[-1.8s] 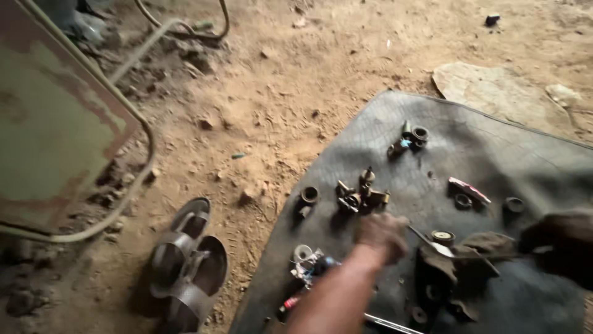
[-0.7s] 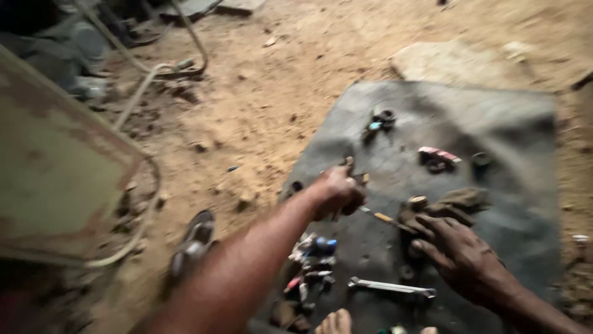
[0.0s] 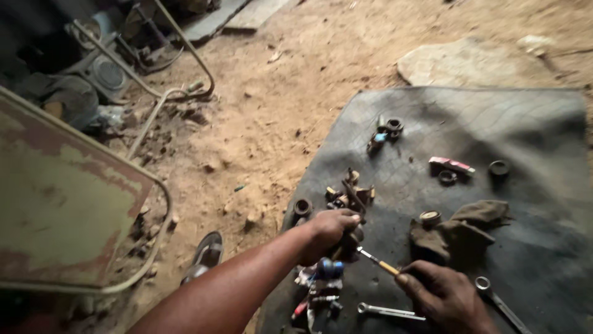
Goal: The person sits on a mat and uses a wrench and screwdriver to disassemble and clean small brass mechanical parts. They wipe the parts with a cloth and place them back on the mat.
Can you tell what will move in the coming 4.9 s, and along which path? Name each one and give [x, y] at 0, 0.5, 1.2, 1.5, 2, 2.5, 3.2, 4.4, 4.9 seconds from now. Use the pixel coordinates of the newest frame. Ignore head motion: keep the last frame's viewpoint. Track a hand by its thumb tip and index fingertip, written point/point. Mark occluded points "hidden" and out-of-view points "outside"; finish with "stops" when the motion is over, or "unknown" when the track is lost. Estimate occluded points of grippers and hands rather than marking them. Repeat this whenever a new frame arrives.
yellow-handled screwdriver: [385, 266] [390, 272] [414, 253] [387, 263] [383, 261] [387, 246] [389, 263] [399, 276] [420, 322]
round metal housing with pipes: [350, 236] [363, 230] [380, 216] [368, 220] [380, 217] [393, 217] [370, 217] [385, 244] [399, 311]
left hand: [358, 217]/[364, 225] [359, 213]/[364, 225] [369, 224]/[367, 229] [379, 242]/[349, 232] [386, 237]/[363, 227] [386, 245]/[379, 209] [369, 218]/[374, 220] [381, 262]/[397, 237] [364, 265]/[368, 234]
right hand: [400, 278]/[405, 281] [399, 282]/[390, 270] [423, 262]/[413, 262] [399, 270]/[394, 274] [389, 269]/[393, 270] [395, 263]/[399, 266] [399, 277]/[403, 267] [399, 287]/[401, 273] [413, 324]/[415, 313]

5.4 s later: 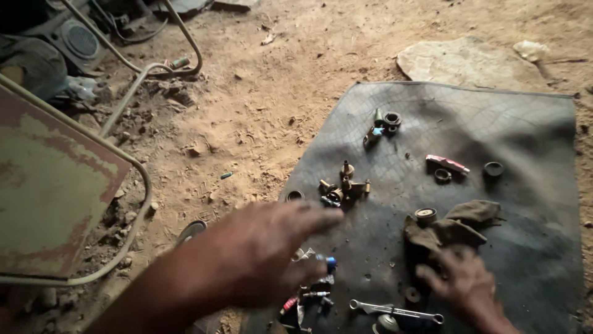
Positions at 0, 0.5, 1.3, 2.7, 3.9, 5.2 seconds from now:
dirty brown cloth: [449, 230] [499, 242] [520, 258] stops
small metal cup: [424, 216] [424, 216] [411, 219] [333, 216] [339, 223] [351, 225]
left hand: [336, 274]/[345, 221] [311, 283]/[322, 242] [316, 273]/[321, 240] [327, 197]/[318, 208] [328, 212]/[321, 220] [342, 206]/[332, 216]
right hand: [417, 275]/[431, 255] [513, 247]/[530, 241] [416, 222]/[414, 210] [350, 215]/[337, 207] [355, 215]/[344, 205] [362, 199]/[347, 214]

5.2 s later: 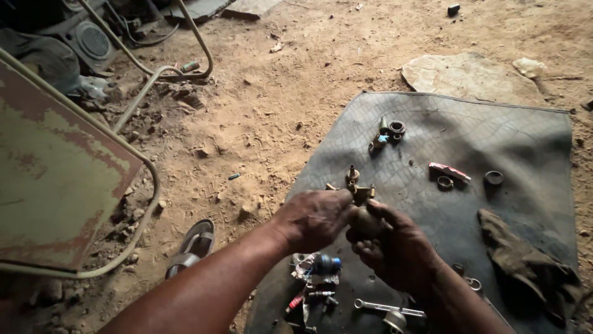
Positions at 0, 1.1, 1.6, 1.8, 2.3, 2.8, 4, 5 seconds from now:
small metal cup: [364, 221] [421, 234] hidden hidden hidden hidden hidden hidden
small brass bracket: [456, 274] [456, 274] [456, 274] [456, 274] [456, 274] [456, 274] [480, 243] hidden
left hand: [350, 207]/[340, 217] [299, 190]/[288, 200] [323, 197]/[314, 209] [343, 222]/[338, 222] [338, 213]/[331, 220] [315, 224]/[306, 216] [309, 242]/[302, 232] [305, 247]/[299, 235]
right hand: [370, 200]/[355, 214] [447, 218]/[416, 230] [479, 237]/[454, 241] [361, 228]/[339, 235] [350, 228]/[342, 231] [550, 228]/[531, 240] [489, 236]/[463, 244] [418, 286]/[427, 261]

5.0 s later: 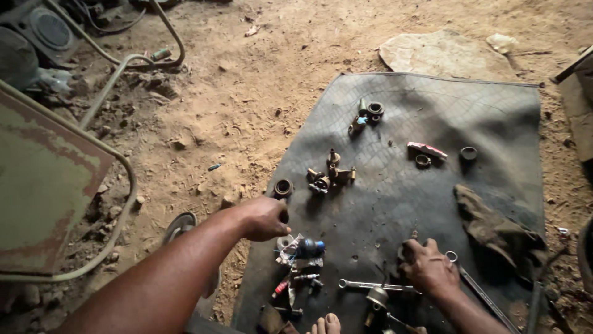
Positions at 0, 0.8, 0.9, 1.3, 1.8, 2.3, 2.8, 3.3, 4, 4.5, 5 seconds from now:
dirty brown cloth: [500, 232] [500, 232] [493, 227] [487, 220] [352, 181] [344, 205] [304, 188] [353, 211] [345, 223] [295, 182] [366, 201]
black cylindrical coil: hidden [296, 212] [294, 205] [297, 199] [322, 191] [335, 212] [321, 198] [308, 185] [312, 193] stops
left hand: [289, 233]/[283, 222] [316, 187]/[312, 202] [305, 188]/[308, 197] [302, 171]/[310, 186] [320, 164]/[332, 179] [334, 184]/[345, 195] [309, 165]/[330, 176] [311, 171]/[319, 172] [314, 183]/[322, 183] [309, 175]/[321, 192] [306, 177]/[314, 200]
right hand: [401, 263]/[410, 239] [407, 214]/[404, 213] [478, 229]/[479, 229] [467, 224]/[501, 203] [356, 189]/[359, 172] [342, 190]/[337, 194] [328, 169]/[318, 171] [367, 182]/[357, 180] [370, 194]/[362, 194] [305, 198]/[303, 183] [361, 183]/[359, 180]

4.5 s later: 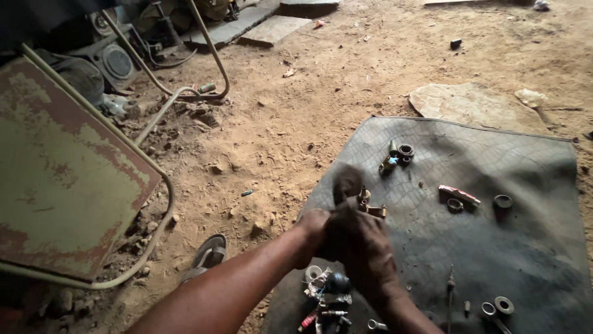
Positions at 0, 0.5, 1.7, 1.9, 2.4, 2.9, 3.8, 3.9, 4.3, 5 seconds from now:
dirty brown cloth: [345, 213] [400, 240] [348, 237] [379, 262] [360, 217] [390, 276] [392, 302] stops
black cylindrical coil: [342, 228] [341, 228] [365, 237] [369, 238] [354, 232] [340, 227] [368, 247] [368, 248] [380, 267] hidden
left hand: [341, 208]/[352, 226] [338, 210]/[345, 233] [343, 223]/[350, 240] [365, 216]/[367, 232] [353, 209]/[364, 224] [345, 208]/[353, 219] [362, 257]/[368, 241] [361, 256]/[367, 240] [357, 266]/[361, 244] [352, 256]/[353, 235]
right hand: [341, 231]/[341, 216] [391, 221]/[389, 218] [358, 220]/[356, 207] [376, 242]/[371, 234] [364, 221]/[367, 198] [404, 247]/[408, 252] [372, 257]/[363, 244] [372, 257]/[362, 243] [385, 254]/[378, 259] [471, 258]/[465, 258]

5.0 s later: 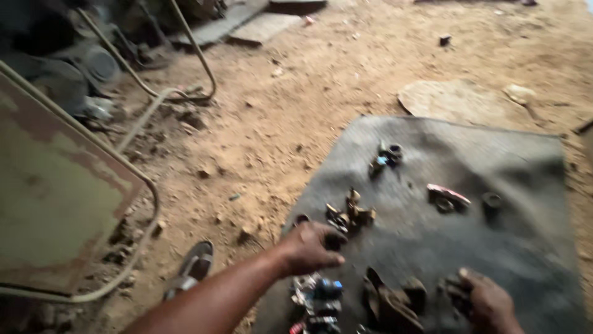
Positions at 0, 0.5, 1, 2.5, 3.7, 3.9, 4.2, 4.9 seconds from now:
blue solenoid coil with brass bracket: [378, 164] [378, 164] [381, 172] [449, 275] [457, 279] [461, 281] [457, 271] [454, 279]
left hand: [340, 261]/[341, 239] [364, 175]/[357, 160] [383, 178]/[377, 171] [433, 279]/[430, 259] [460, 302]/[445, 284] [442, 276]/[451, 277] [451, 287]/[440, 263] [444, 294]/[439, 280]
right hand: [463, 259]/[456, 258] [420, 237]/[423, 229] [407, 256]/[414, 241] [441, 289]/[435, 268] [452, 289]/[447, 276] [471, 284]/[453, 277] [478, 266]/[457, 277] [468, 269]/[461, 282]

